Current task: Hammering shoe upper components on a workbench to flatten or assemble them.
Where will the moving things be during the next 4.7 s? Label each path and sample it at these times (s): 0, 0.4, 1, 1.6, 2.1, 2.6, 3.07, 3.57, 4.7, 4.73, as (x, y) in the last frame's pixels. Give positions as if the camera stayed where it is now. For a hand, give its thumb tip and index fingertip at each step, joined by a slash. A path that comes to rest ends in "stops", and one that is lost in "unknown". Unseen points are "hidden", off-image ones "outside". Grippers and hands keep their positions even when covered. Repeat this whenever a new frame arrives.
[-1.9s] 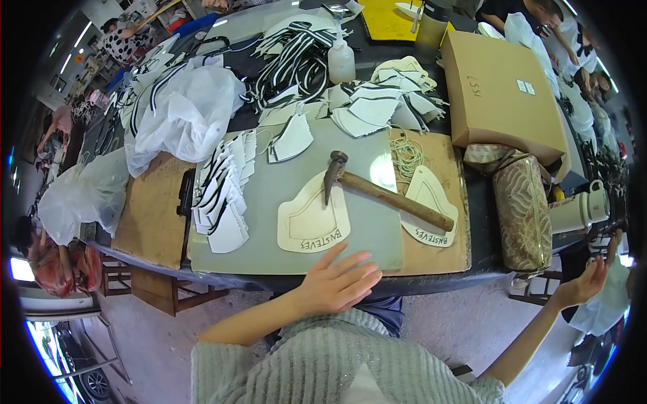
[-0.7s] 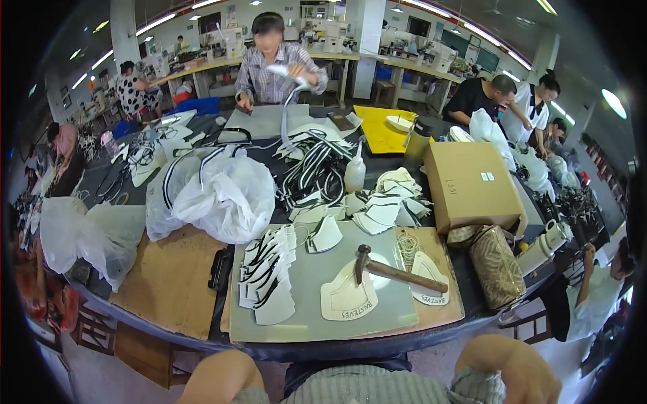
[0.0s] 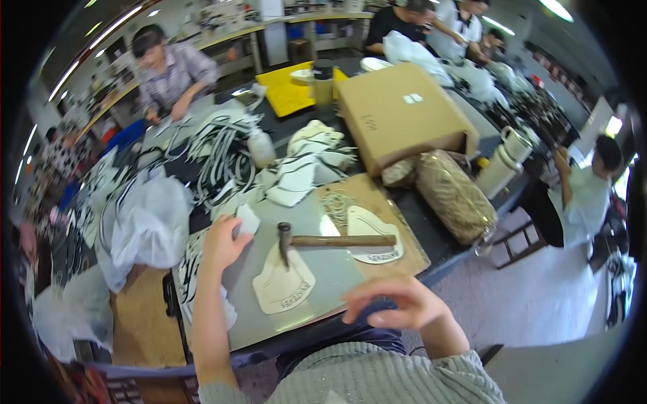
wooden-handled hammer: (332, 241) (332, 241) (332, 241) (332, 241) (332, 241) (332, 241) (328, 239) (348, 214) (338, 251) (337, 251)
white shoe piece with black trim: (246, 219) (247, 214) (361, 238) (375, 244) (387, 239) (255, 275) (278, 283) (281, 269) (297, 289) (296, 289)
white shoe piece with black trim: (246, 221) (247, 218) (276, 259) (244, 264) (248, 214) stops
left hand: (250, 239)/(241, 226) (243, 230)/(238, 225) (266, 285)/(266, 271) (233, 263)/(231, 261) (258, 251)/(247, 230) (247, 270)/(245, 261) (274, 283)/(276, 273) (280, 270)/(279, 259) (295, 291)/(292, 271) (295, 291)/(291, 270)
right hand: (369, 323)/(345, 298) (333, 302)/(314, 284) (282, 257)/(274, 255) (365, 245)/(368, 223) (386, 237)/(389, 229) (325, 289)/(318, 271) (338, 251)/(326, 235) (339, 222)/(348, 230) (321, 251)/(319, 258) (322, 251)/(319, 258)

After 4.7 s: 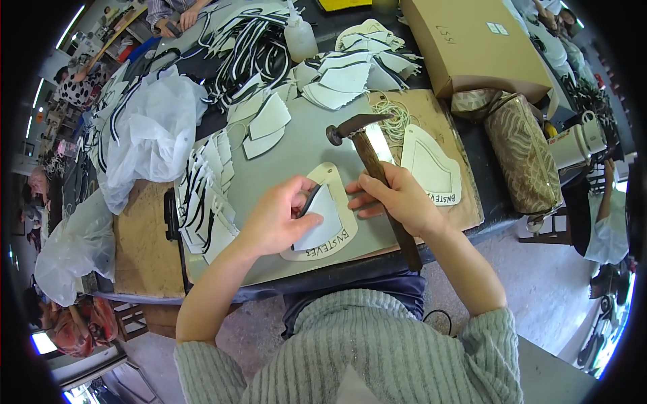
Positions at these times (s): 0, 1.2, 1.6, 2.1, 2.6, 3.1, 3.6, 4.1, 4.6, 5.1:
wooden-handled hammer: (379, 177) (355, 201) (355, 207) (353, 208) (369, 192) (384, 195) (389, 196) (392, 187) (381, 197) (383, 200)
cream template marked BNSTEVE3: (328, 219) (328, 219) (328, 219) (328, 219) (307, 215) (303, 214) (299, 204) (309, 195) (306, 200) (302, 201)
white shoe piece with black trim: (319, 217) (324, 216) (318, 219) (318, 221) (319, 214) (327, 217) (333, 218) stops
left hand: (318, 220)/(316, 193) (318, 221)/(314, 186) (303, 228)/(291, 196) (305, 230)/(296, 200) (334, 275)/(329, 235) (344, 276)/(344, 236) (333, 239)/(327, 211) (330, 223)/(331, 205) (332, 222)/(329, 205) (328, 230)/(325, 209)
right hand: (360, 175)/(354, 182) (345, 203)/(339, 208) (346, 222)/(339, 215) (344, 222)/(337, 216) (358, 201)/(356, 208) (387, 209)/(405, 201) (388, 214)/(409, 204) (391, 208)/(413, 199) (386, 214)/(408, 204) (382, 219)/(405, 208)

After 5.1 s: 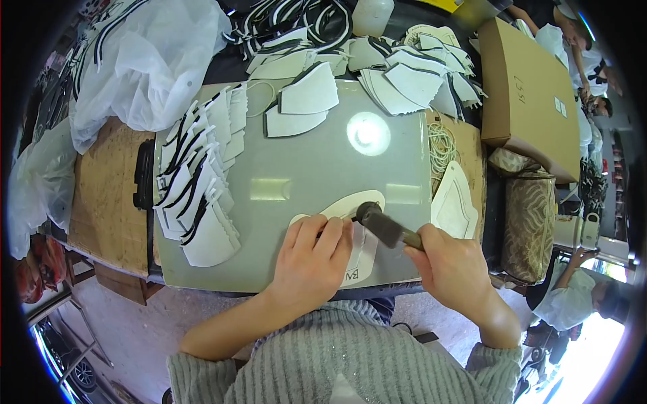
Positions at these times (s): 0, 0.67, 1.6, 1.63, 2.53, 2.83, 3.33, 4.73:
wooden-handled hammer: (416, 241) (434, 244) (420, 244) (425, 245) (413, 244) (417, 243) (417, 248) (403, 253)
white shoe piece with black trim: (355, 235) (352, 234) (357, 237) (357, 238) (354, 241) (353, 240) (351, 242) (347, 247)
left hand: (340, 247)/(345, 224) (334, 255)/(342, 227) (340, 250)/(349, 228) (340, 249)/(349, 228) (337, 251)/(341, 226) (331, 258)/(339, 232) (330, 259)/(338, 230) (323, 258)/(328, 244)
right hand: (401, 252)/(426, 250) (416, 251)/(436, 248) (406, 255)/(428, 252) (407, 254)/(430, 251) (401, 253)/(426, 252) (403, 254)/(428, 254) (404, 258)/(424, 256) (378, 260)/(394, 248)

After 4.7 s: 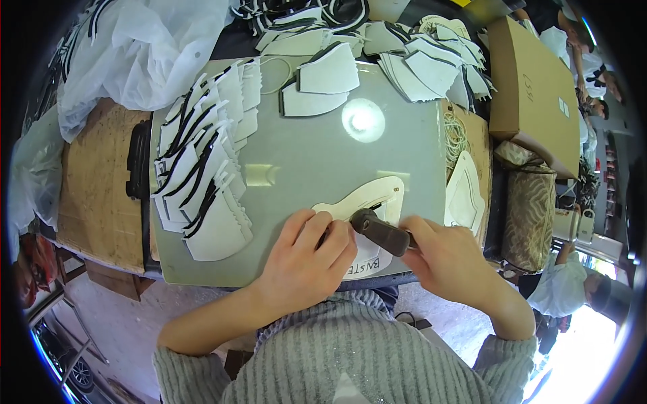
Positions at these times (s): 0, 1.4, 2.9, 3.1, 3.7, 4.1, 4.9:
wooden-handled hammer: (420, 242) (423, 237) (409, 241) (399, 240) (403, 243) (402, 249) (449, 224)
cream template marked BNSTEVE3: (362, 229) (357, 230) (347, 231) (357, 234) (354, 230) (352, 231) (354, 225)
white shoe piece with black trim: (364, 236) (358, 240) (343, 242) (347, 246) (347, 240) (346, 239) (347, 231)
left hand: (338, 249)/(345, 233) (328, 252)/(337, 236) (316, 265)/(311, 246) (315, 264)/(317, 244) (316, 258)/(317, 239) (317, 259)/(315, 239) (317, 257)/(318, 229)
right hand: (394, 249)/(411, 238) (378, 242)/(387, 225) (363, 243)/(367, 223) (355, 238)/(359, 222) (366, 244)/(370, 230) (354, 248)/(363, 238) (385, 215)/(401, 198)

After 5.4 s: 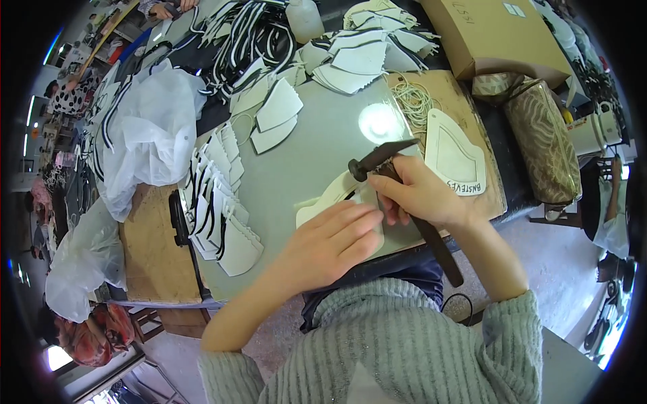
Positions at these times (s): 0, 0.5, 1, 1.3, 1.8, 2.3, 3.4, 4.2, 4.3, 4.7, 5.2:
wooden-handled hammer: (409, 205) (411, 209) (410, 210) (411, 207) (412, 213) (412, 209) (410, 212) (410, 212) (410, 212) (404, 222) (405, 225)
white shoe piece with black trim: (351, 205) (353, 218) (283, 230) (233, 230) (231, 249) stops
white shoe piece with black trim: (279, 105) (279, 105) (279, 105) (279, 105) (278, 104) (296, 205) (343, 215) (344, 218) stops
left hand: (359, 242)/(366, 230) (379, 237)/(383, 231) (301, 223)/(293, 225) (254, 248)/(258, 239) (272, 109)/(256, 94) (294, 200)/(283, 207) (344, 225)/(333, 197) (342, 231)/(329, 206) (344, 232)/(331, 206) (348, 230)/(336, 203) (331, 233)/(313, 208)
right hand: (370, 182)/(385, 202) (379, 179)/(387, 198) (377, 177)/(380, 191) (382, 166)/(382, 185) (377, 177)/(383, 201) (384, 164)/(380, 180) (376, 174)/(374, 185) (375, 174)/(376, 186) (375, 174)/(376, 187) (369, 201)/(363, 206) (370, 200)/(369, 218)

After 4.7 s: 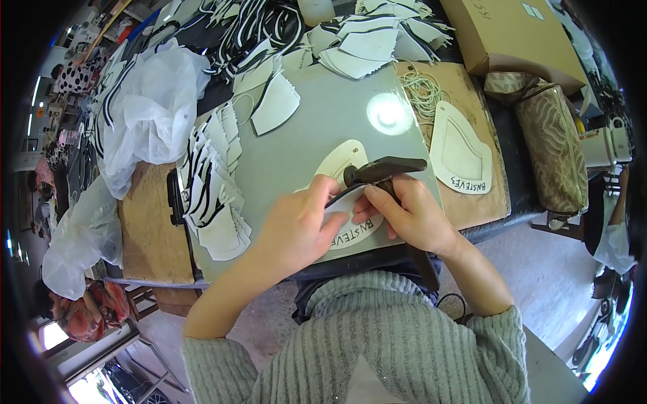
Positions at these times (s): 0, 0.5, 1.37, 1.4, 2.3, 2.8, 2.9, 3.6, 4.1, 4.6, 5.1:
wooden-handled hammer: (402, 214) (403, 217) (416, 200) (417, 198) (406, 207) (404, 209) (404, 209) (423, 183) (422, 196) (426, 194) (424, 191)
cream template marked BNSTEVE3: (342, 197) (342, 197) (339, 195) (341, 196) (336, 214) (337, 216) (338, 217) (346, 204) (351, 209) stops
white shoe piece with black trim: (346, 208) (341, 210) (339, 194) (340, 194) (338, 211) (339, 215) (340, 216) (345, 200) (346, 208) (351, 210) (358, 209)
left hand: (344, 218)/(332, 189) (327, 220)/(309, 192) (338, 237)/(343, 216) (337, 237)/(343, 216) (342, 222)/(350, 207) (350, 220)/(351, 216) (348, 221)/(354, 210) (351, 261)/(360, 222) (335, 217)/(326, 189) (344, 205)/(341, 190) (352, 203)/(352, 196)
right hand: (368, 190)/(361, 193) (368, 188)/(366, 207) (384, 173)/(380, 188) (389, 168)/(385, 181) (375, 172)/(378, 180) (372, 177)/(379, 179) (371, 178)/(379, 180) (384, 181)/(393, 170) (377, 204)/(388, 184) (382, 196)/(391, 180) (382, 196)/(393, 180)

